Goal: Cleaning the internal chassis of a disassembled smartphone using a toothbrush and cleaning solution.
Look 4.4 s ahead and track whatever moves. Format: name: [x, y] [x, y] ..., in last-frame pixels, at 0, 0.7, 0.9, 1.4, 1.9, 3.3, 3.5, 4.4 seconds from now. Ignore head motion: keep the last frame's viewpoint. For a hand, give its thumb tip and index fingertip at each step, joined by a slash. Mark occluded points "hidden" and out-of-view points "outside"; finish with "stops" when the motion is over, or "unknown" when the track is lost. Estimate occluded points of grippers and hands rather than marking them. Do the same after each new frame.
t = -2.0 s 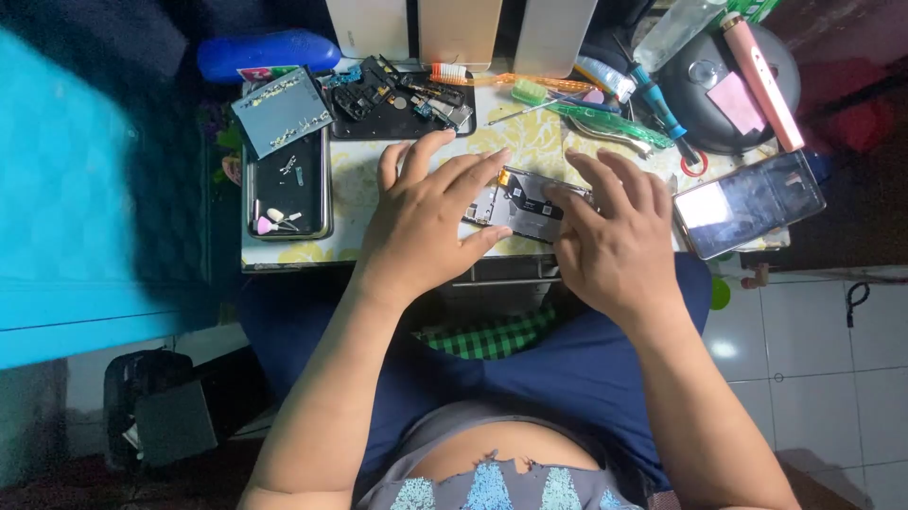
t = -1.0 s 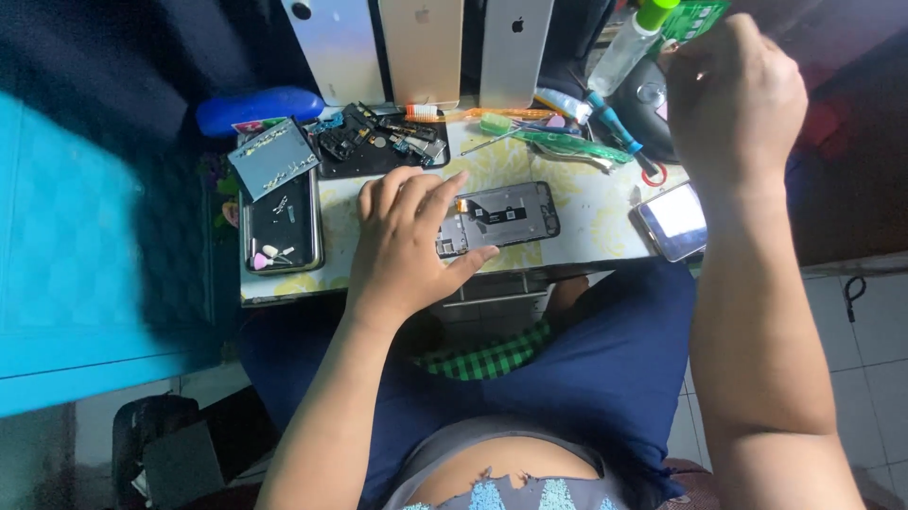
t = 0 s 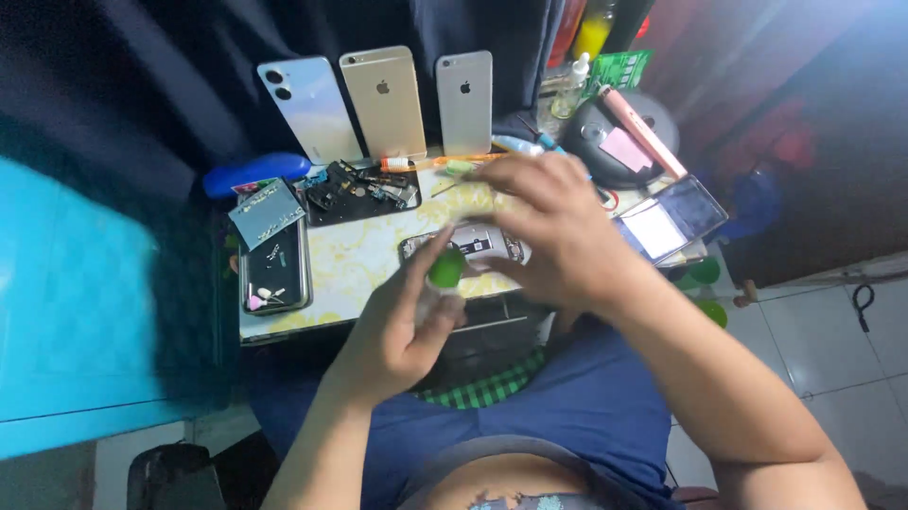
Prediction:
clear bottle with green cap: [443, 279] [367, 318] [375, 311] [387, 305] [388, 310] [406, 311] [396, 295] [437, 274]
green toothbrush: [463, 170] [538, 166] [592, 145] [468, 299] [446, 296] [448, 295] [453, 299] [506, 261]
left hand: [457, 306]/[453, 231] [399, 326]/[376, 282] [398, 323]/[382, 277] [412, 316]/[391, 287] [408, 316]/[400, 290] [426, 320]/[414, 292] [418, 301]/[399, 271] [454, 283]/[443, 254]
right hand: [463, 263]/[465, 219] [575, 162]/[584, 158] [615, 108]/[659, 159] [495, 321]/[471, 295] [458, 320]/[454, 309] [473, 325]/[462, 301] [476, 327]/[468, 306] [516, 302]/[511, 277]

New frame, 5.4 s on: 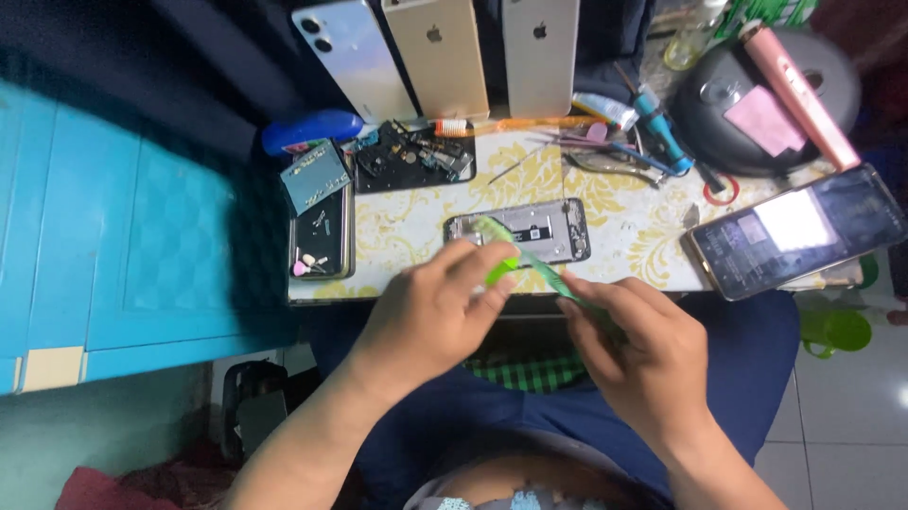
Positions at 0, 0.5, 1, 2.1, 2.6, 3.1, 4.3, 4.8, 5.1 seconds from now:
clear bottle with green cap: [495, 275] [483, 91] [501, 116] stops
green toothbrush: [556, 282] [679, 301] [690, 308] [567, 285] [566, 287] [574, 284] [584, 280] [582, 283] [588, 274]
disassembled smartphone chassis: [518, 235] [518, 235] [518, 235] [507, 232] [507, 231] [505, 229] [493, 234] [493, 234] [500, 230]
left hand: [510, 286]/[510, 254] [504, 92]/[496, 41] [525, 110]/[521, 61] [488, 270]/[457, 200] [488, 269]/[455, 195] [488, 266]/[448, 194] unknown
right hand: [569, 305]/[565, 278] [704, 340]/[710, 315] [705, 342]/[709, 318] [591, 329]/[582, 286] [603, 330]/[578, 283] [608, 328]/[587, 284] [604, 316]/[588, 281] [608, 319]/[589, 283] [613, 318]/[594, 282]

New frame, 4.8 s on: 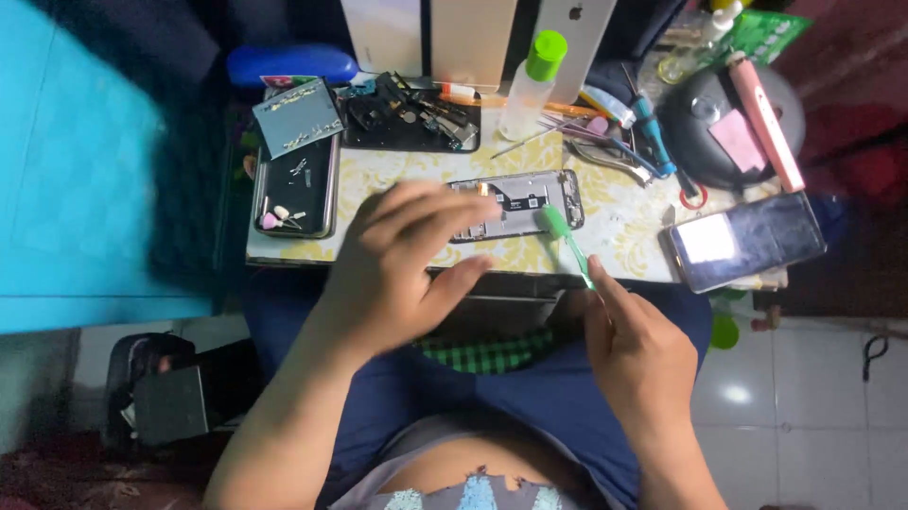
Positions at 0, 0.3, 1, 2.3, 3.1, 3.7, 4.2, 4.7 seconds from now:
green toothbrush: [582, 262] [588, 255] [553, 261] [573, 270] [558, 263] [572, 265] [602, 259] [582, 262]
disassembled smartphone chassis: [514, 205] [516, 201] [510, 198] [518, 197] [520, 192] stops
left hand: [489, 261]/[489, 216] [492, 240]/[480, 167] [490, 238]/[472, 152] [491, 234]/[477, 147] [495, 234]/[458, 131] [501, 230]/[470, 131] [501, 227]/[475, 132] [497, 230]/[478, 141]
right hand: [601, 298]/[591, 262] [607, 296]/[595, 262] [582, 302]/[577, 262] [598, 302]/[591, 258] [586, 299]/[578, 258] [596, 301]/[592, 275] [610, 297]/[601, 264] [592, 304]/[584, 261]

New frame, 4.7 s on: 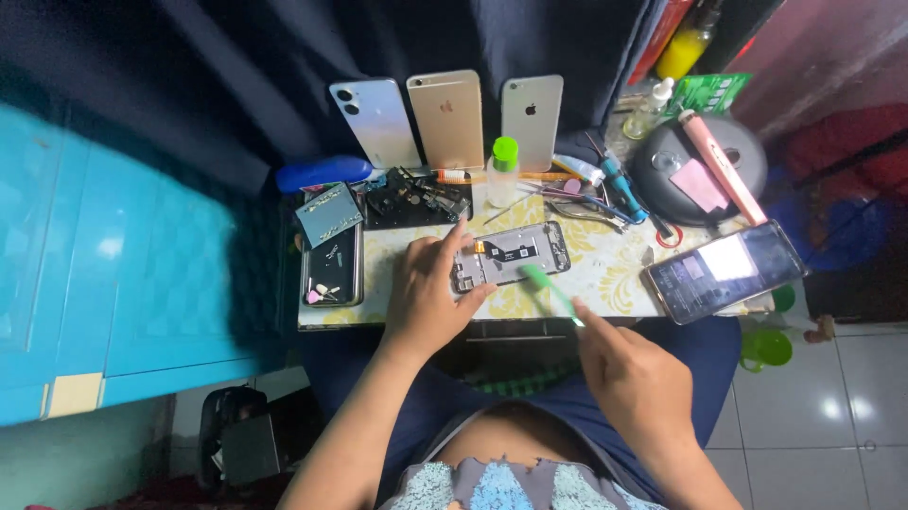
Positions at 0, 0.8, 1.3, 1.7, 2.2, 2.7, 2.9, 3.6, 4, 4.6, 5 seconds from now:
green toothbrush: [567, 309] [573, 313] [551, 322] [567, 294] [539, 280] [574, 294] [573, 299] [564, 295] [574, 296] [602, 308] [571, 324]
disassembled smartphone chassis: [511, 256] [505, 258] [501, 270] [504, 282] [503, 281] [504, 281] [504, 279] [507, 278] stops
left hand: [492, 287]/[464, 222] [489, 289]/[470, 229] [479, 291]/[479, 248] [468, 298]/[491, 280] [464, 299]/[487, 282] [462, 298]/[490, 282] [464, 299]/[493, 281] [481, 295]/[495, 281] stops
right hand: [581, 345]/[569, 308] [591, 352]/[577, 312] [577, 348]/[564, 314] [591, 317]/[581, 302] [572, 306]/[556, 288] [590, 315]/[579, 297] [590, 322]/[576, 301] [586, 322]/[570, 297] [589, 322]/[579, 296] [616, 338]/[608, 311] [594, 353]/[581, 326]

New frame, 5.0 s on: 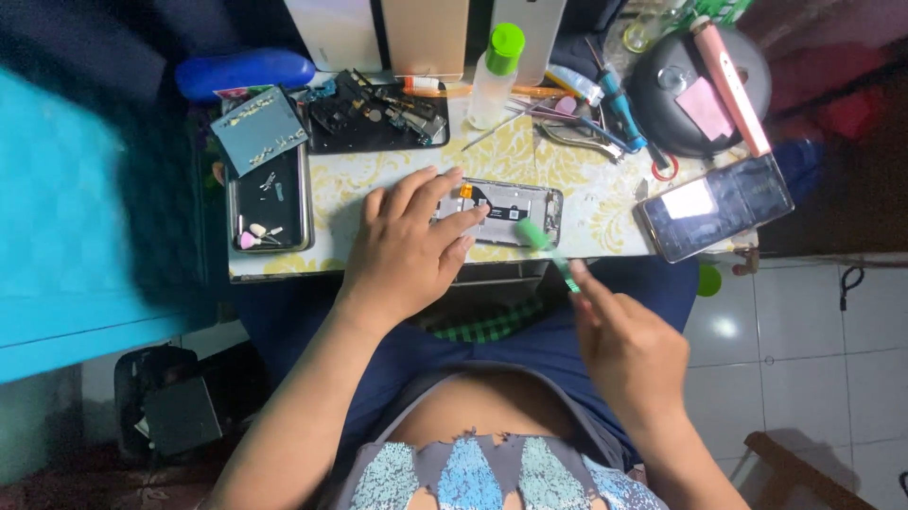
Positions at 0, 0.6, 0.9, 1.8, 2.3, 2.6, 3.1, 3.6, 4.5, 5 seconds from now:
green toothbrush: [562, 268] [565, 266] [520, 265] [486, 252] [488, 248] [496, 236] [474, 218] [535, 207] [558, 212] [556, 211]
left hand: [468, 236]/[483, 217] [471, 238]/[483, 207] [472, 238]/[427, 150] [438, 244]/[404, 141] [436, 247]/[403, 144] [437, 247]/[402, 144] [436, 243]/[398, 137] [451, 246]/[408, 140] [456, 235]/[481, 190] [455, 235]/[484, 198]
right hand: [585, 299]/[574, 270] [580, 301]/[567, 269] [547, 294]/[534, 267] [515, 280]/[508, 264] [514, 275]/[507, 254] [517, 267]/[512, 246] [498, 251]/[488, 228] [550, 240]/[538, 212] [575, 241]/[562, 211] [569, 244]/[557, 214]

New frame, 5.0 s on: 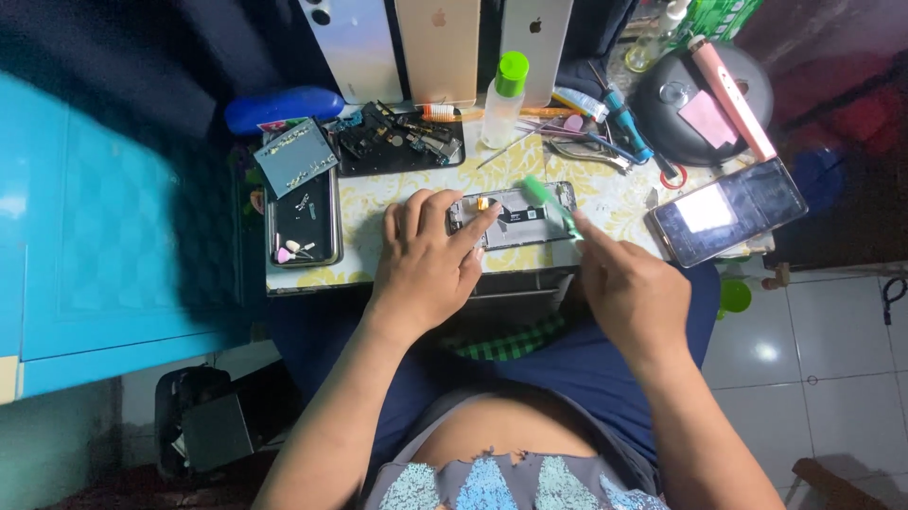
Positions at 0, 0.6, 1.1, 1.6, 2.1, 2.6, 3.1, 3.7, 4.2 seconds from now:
green toothbrush: [567, 221] [546, 227] [553, 233] [555, 229] [567, 232] [557, 239] [582, 243] [599, 262] [570, 268]
left hand: [473, 248]/[498, 212] [470, 248]/[498, 213] [471, 248]/[498, 215] [470, 251]/[498, 215] [469, 250]/[498, 216] [469, 251]/[501, 215] [471, 252]/[501, 214] [477, 249]/[489, 191] [480, 249]/[477, 189]
right hand: [582, 252]/[568, 224] [575, 258]/[559, 230] [575, 262]/[558, 233] [567, 261]/[554, 229] [575, 264]/[563, 230] [585, 264]/[572, 232] [606, 275]/[594, 245] [605, 301]/[594, 271] [576, 305]/[563, 276]

